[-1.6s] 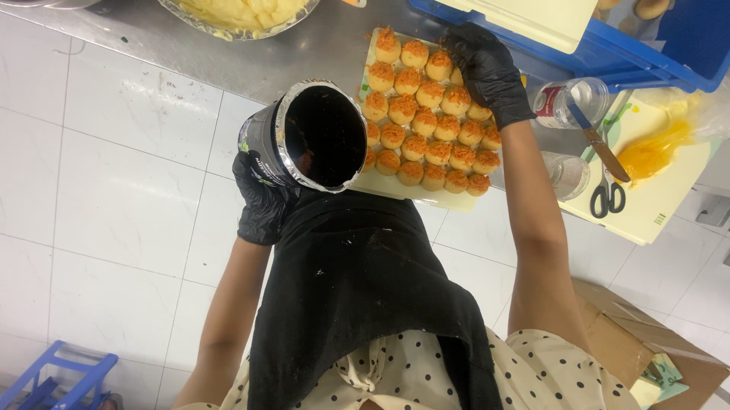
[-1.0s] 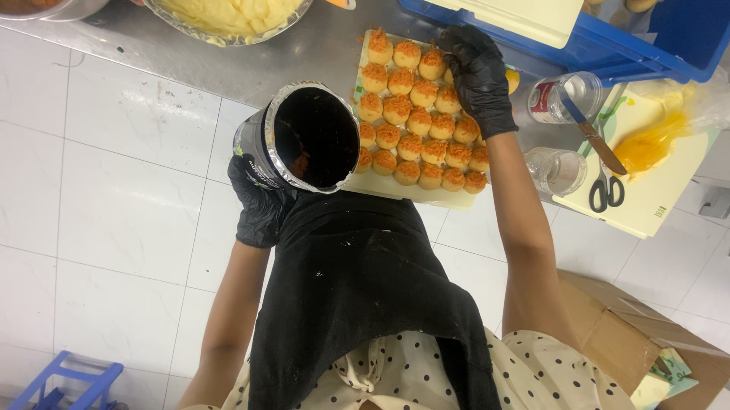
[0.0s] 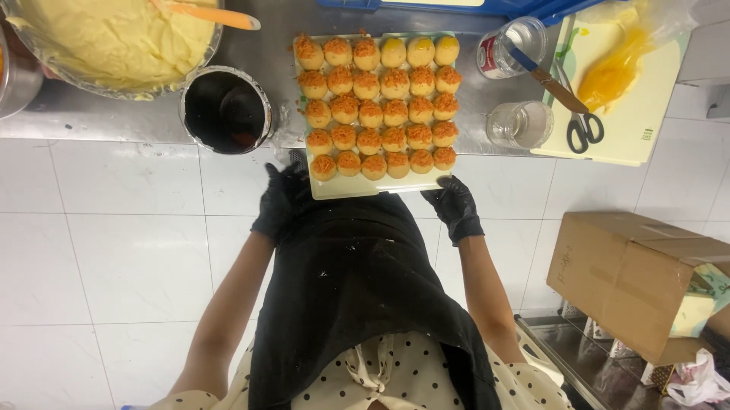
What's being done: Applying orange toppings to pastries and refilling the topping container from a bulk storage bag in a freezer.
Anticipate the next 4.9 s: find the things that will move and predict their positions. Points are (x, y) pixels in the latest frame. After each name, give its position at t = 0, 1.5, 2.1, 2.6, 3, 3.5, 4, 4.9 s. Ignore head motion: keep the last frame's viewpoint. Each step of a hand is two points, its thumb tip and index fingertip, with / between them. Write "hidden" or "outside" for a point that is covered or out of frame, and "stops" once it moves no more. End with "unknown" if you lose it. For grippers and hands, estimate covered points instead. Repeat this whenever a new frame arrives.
black topping tub with foil rim: (227, 110) (227, 110) (227, 110) (230, 117) (167, 196) (207, 214) (192, 242) (119, 267)
tray of topped pastries: (378, 114) (387, 113) (396, 109) stops
left hand: (271, 165)/(301, 162) (317, 198)/(325, 176) (294, 193)/(294, 178) (211, 145)/(197, 115) (139, 201)/(162, 200) (183, 225)/(185, 203) (175, 250)/(177, 232) (108, 283)/(111, 263)
right hand: (442, 178)/(437, 169) (436, 192)/(432, 170) (431, 216)/(415, 199) (260, 168)/(268, 128) (263, 92)/(253, 64) (272, 77)/(264, 40) (266, 113)/(249, 96) (192, 129)/(191, 126)

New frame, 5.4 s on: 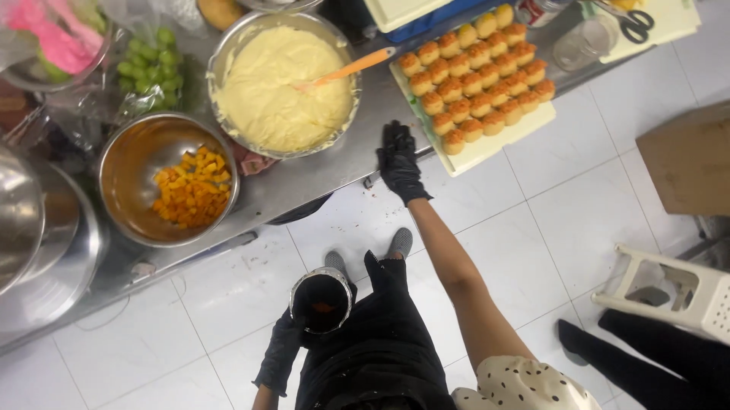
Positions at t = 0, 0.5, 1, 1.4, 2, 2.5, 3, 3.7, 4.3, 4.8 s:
black topping tub with foil rim: (321, 301) (380, 281) (567, 235) (631, 178) outside outside outside outside outside outside
left hand: (306, 317)/(306, 300) (358, 288)/(360, 280) (552, 225)/(540, 231) (618, 167)/(605, 173) outside outside outside outside outside outside
right hand: (382, 149)/(387, 124) (387, 214)/(374, 201) (589, 274)/(600, 265) (693, 217)/(709, 212) outside outside outside outside outside outside

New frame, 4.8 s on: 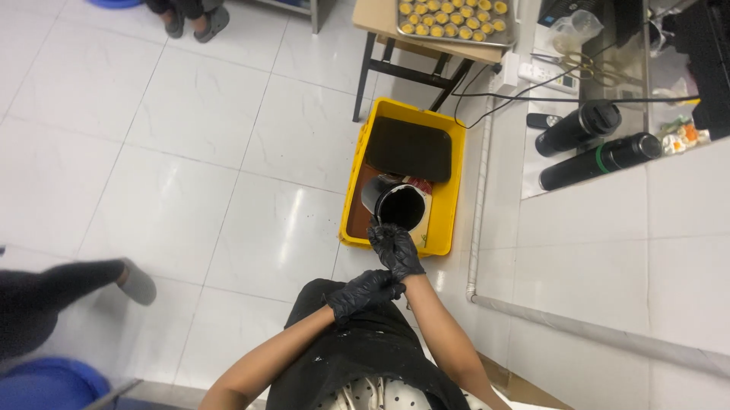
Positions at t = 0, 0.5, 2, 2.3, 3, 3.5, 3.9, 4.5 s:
black topping tub with foil rim: (395, 204) (425, 257) outside outside outside outside outside outside
left hand: (402, 289)/(397, 286) (354, 358)/(359, 363) outside outside outside outside outside outside
right hand: (386, 225)/(379, 217) (409, 282)/(404, 272) outside outside outside outside outside outside

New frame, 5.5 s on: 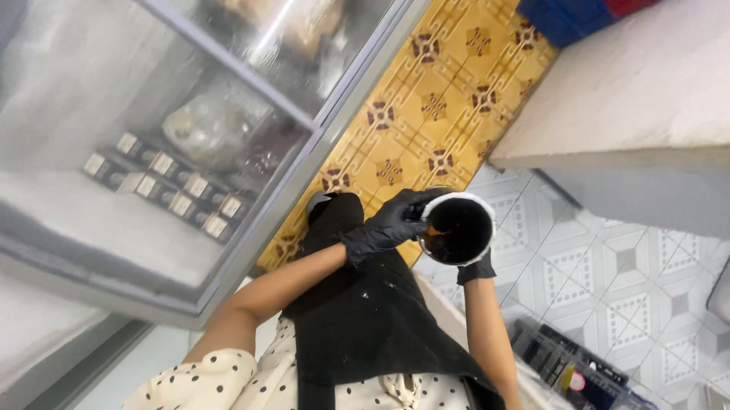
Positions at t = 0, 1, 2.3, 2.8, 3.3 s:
black topping tub with foil rim: (455, 227) outside outside outside outside
left hand: (430, 231)/(441, 193) outside outside outside outside
right hand: (450, 225)/(451, 205) outside unknown

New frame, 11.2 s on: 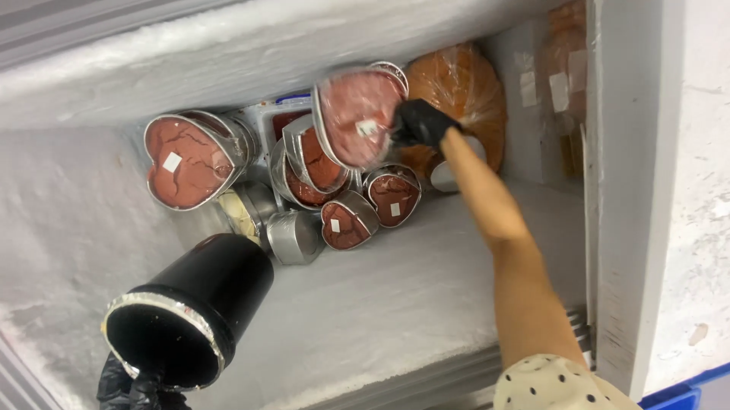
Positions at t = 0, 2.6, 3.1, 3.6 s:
heart-shaped pan of red cake: (358, 116) (373, 90) stops
bulk bag of orange topping: (459, 97) (457, 102) (454, 103) (478, 113)
right hand: (397, 114)/(397, 122) (464, 120)/(461, 126) (467, 105)/(468, 113) (504, 104)/(501, 114)

